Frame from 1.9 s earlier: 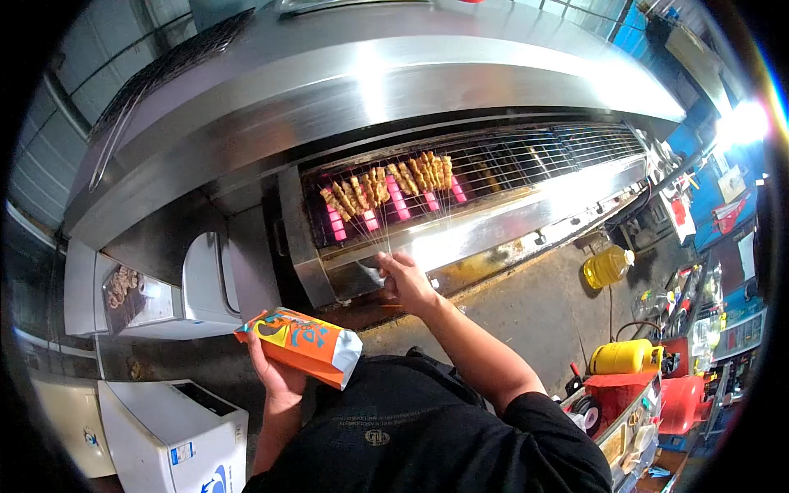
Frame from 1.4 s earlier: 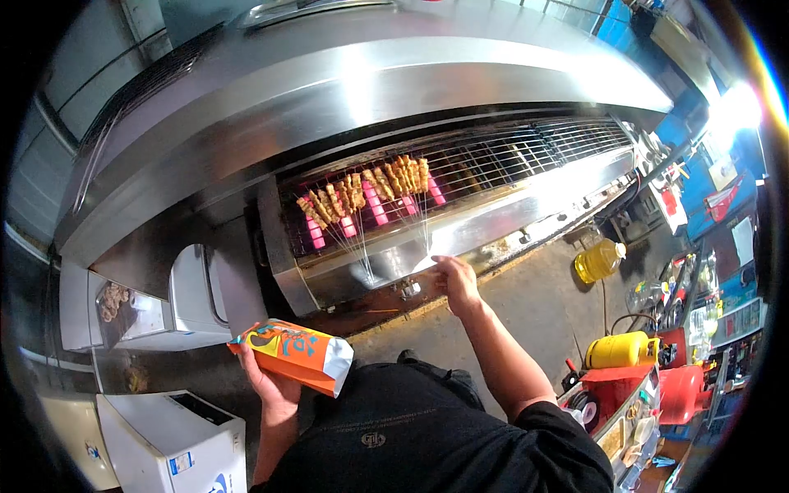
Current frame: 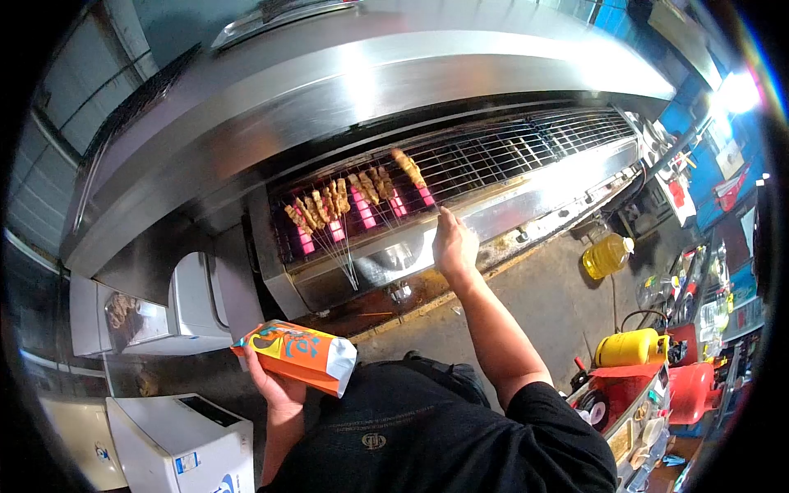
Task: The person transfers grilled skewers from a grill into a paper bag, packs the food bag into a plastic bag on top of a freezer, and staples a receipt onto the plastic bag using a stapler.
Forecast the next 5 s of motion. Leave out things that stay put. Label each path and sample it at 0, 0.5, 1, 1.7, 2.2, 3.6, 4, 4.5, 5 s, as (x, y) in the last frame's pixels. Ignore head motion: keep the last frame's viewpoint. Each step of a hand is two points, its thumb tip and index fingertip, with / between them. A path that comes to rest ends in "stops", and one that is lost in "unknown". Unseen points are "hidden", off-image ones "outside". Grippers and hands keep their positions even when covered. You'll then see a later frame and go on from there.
orange paper bag: (300, 355) (299, 355) (292, 352) (280, 353) (278, 354) (252, 362) (253, 360) (260, 351) (277, 346)
left hand: (244, 348)/(263, 327) (242, 348)/(263, 326) (238, 345)/(254, 323) (229, 346)/(246, 327) (225, 347)/(244, 326) (203, 352)/(221, 333) (204, 348)/(224, 331) (209, 339)/(229, 322) (224, 337)/(244, 318)
right hand: (441, 219)/(442, 212) (426, 228)/(421, 228) (390, 284)/(405, 283) (400, 230)/(404, 219) (397, 236)/(389, 239) (337, 256)/(328, 257) (341, 255)/(337, 263) (355, 270)/(356, 277) (434, 239)/(424, 249)

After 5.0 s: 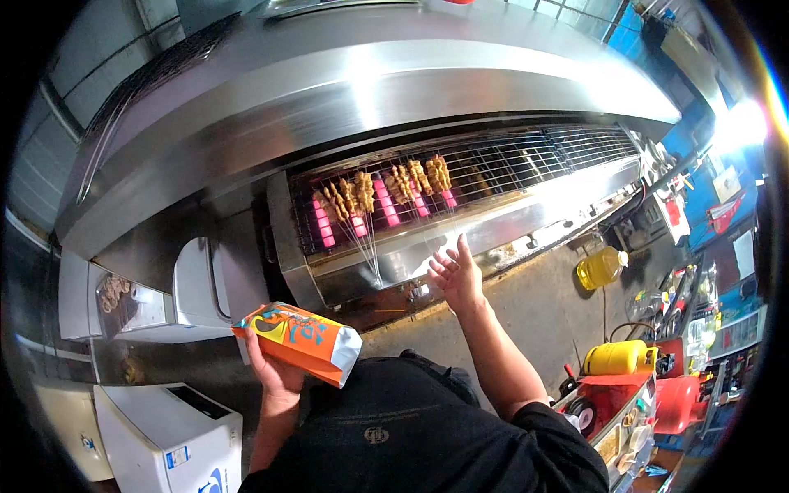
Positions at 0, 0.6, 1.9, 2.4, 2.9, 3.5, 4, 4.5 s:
orange paper bag: (302, 341) (321, 352) (331, 348) (332, 349) (332, 353) (331, 355) (332, 351) (333, 349)
left hand: (244, 331)/(265, 310) (263, 348)/(281, 322) (275, 344)/(290, 319) (273, 344)/(289, 319) (273, 348)/(290, 322) (271, 349)/(289, 325) (274, 344)/(291, 320) (274, 342)/(293, 317)
right hand: (462, 240)/(447, 248) (435, 237)/(425, 239) (435, 223)/(426, 229) (435, 229)/(432, 237) (427, 237)/(446, 216) (443, 225)/(440, 222) (436, 228)/(425, 231) (426, 233)/(422, 239)

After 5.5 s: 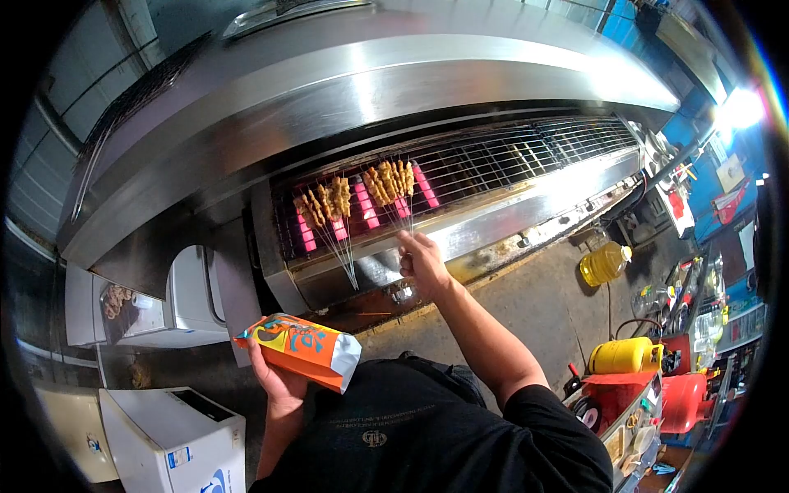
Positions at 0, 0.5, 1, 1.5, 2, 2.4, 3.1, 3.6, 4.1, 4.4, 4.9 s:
orange paper bag: (303, 350) (301, 350) (299, 351) (287, 349) (281, 354) (283, 352) (288, 351) (292, 350) (294, 349) (275, 324) (266, 304)
bunch of grilled meat skewers: (390, 181) (390, 181) (390, 181) (389, 182) (389, 182) (387, 182) (385, 178) (389, 182) (393, 181) (397, 178) (312, 284)
left hand: (247, 342)/(266, 319) (245, 342)/(265, 320) (243, 340)/(262, 319) (234, 337)/(256, 318) (228, 342)/(246, 322) (228, 340)/(251, 320) unknown
right hand: (402, 233)/(405, 244) (408, 232)/(406, 243) (423, 236)/(413, 248) (417, 240)/(413, 247) (415, 227)/(420, 234) (406, 231)/(422, 225) (406, 226)/(395, 227) (408, 227)/(403, 236) (417, 223)/(421, 230) (428, 219)/(423, 227) (415, 314)/(408, 304)

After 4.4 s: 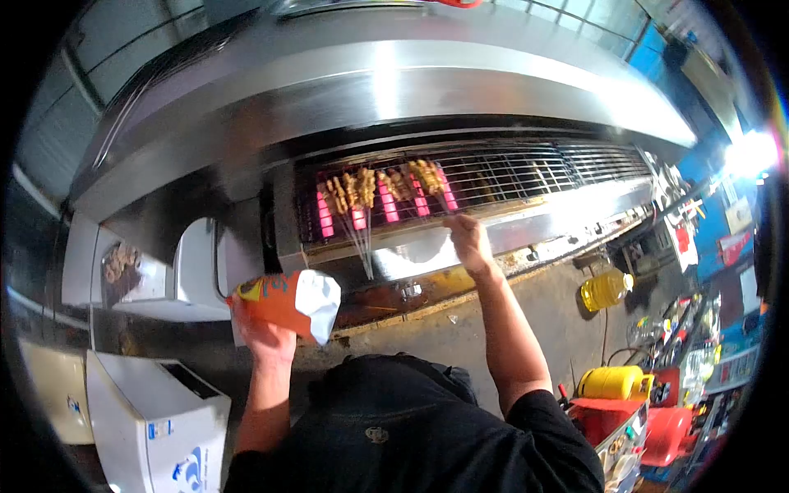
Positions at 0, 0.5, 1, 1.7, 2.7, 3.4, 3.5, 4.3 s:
orange paper bag: (287, 303) (280, 282) (314, 283) (300, 294) (295, 283) (265, 309) (263, 311) (257, 309)
bunch of grilled meat skewers: (424, 176) (337, 264) (338, 284) (311, 295) (317, 282) (277, 312) (274, 313) (266, 311)
small bunch of grilled meat skewers: (394, 186) (394, 186) (394, 186) (398, 183) (315, 284) hidden hidden hidden
bunch of grilled meat skewers: (350, 190) (350, 190) (350, 190) (350, 190) (350, 190) (349, 191) (349, 190) (396, 182)
left hand: (233, 297)/(260, 278) (231, 285)/(251, 267) (257, 279)/(279, 261) (249, 286)/(280, 263) (240, 278)/(270, 252) (225, 305)/(248, 282) stops
right hand: (449, 220)/(442, 227) (432, 306)/(426, 296) (381, 326)/(381, 311) (428, 234)/(427, 233) (361, 331)/(354, 316) (369, 246)/(371, 250) (375, 245)/(385, 237) (413, 234)/(403, 235)

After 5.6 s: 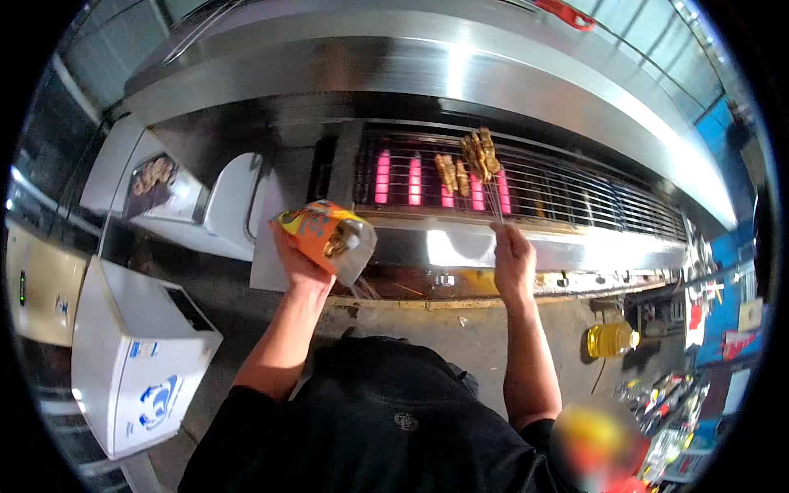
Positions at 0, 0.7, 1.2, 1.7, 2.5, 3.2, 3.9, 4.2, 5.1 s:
orange paper bag: (325, 238) (320, 227) (336, 230) (350, 248) (331, 255) (327, 247) (316, 222) (320, 220) (286, 247)
bunch of grilled meat skewers: (481, 155) (374, 255) (375, 254) (371, 260) (351, 261) (345, 254) hidden hidden (302, 256)
small bunch of grilled meat skewers: (451, 174) (451, 174) (451, 174) (451, 174) (468, 165) (460, 176) (375, 251) (369, 253) (300, 258)
left hand: (271, 225)/(314, 205) (269, 224)/(309, 199) (282, 220)/(326, 198) (299, 233)/(340, 214) (284, 239)/(321, 220) (279, 233)/(319, 212) (270, 220)/(311, 197) (272, 215)/(313, 191) (247, 238)/(281, 216)
right hand: (501, 233)/(494, 231) (450, 324)/(442, 326) (434, 311)/(423, 318) (385, 308)/(390, 280) (482, 217)/(482, 213) (469, 235)/(460, 227) (452, 324)/(433, 327) (442, 325)/(424, 331) (438, 284)/(459, 284)

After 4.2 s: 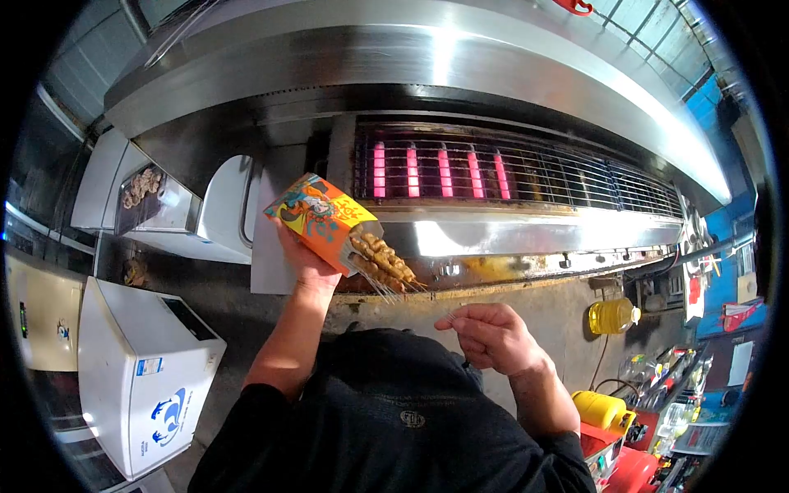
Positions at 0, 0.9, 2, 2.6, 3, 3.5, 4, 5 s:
orange paper bag: (322, 221) (289, 252) (555, 320) (664, 342) (697, 342) (701, 352) stops
bunch of grilled meat skewers: hidden (304, 262) (544, 335) (659, 347) (693, 345) (698, 355) stops
small bunch of grilled meat skewers: (383, 256) (305, 261) (536, 327) (658, 346) (691, 341) (697, 351) stops
left hand: (271, 220)/(311, 192) (247, 246)/(280, 221) (566, 312)/(568, 296) (675, 336)/(668, 333) (704, 339)/(699, 337) (704, 353)/(700, 350) unknown
right hand: (459, 321)/(441, 327) (444, 275)/(463, 273) (536, 394)/(531, 396) (609, 441)/(599, 444) (625, 444)/(612, 456) (622, 442)/(613, 457) (621, 446)/(611, 453) (608, 453)/(603, 456)

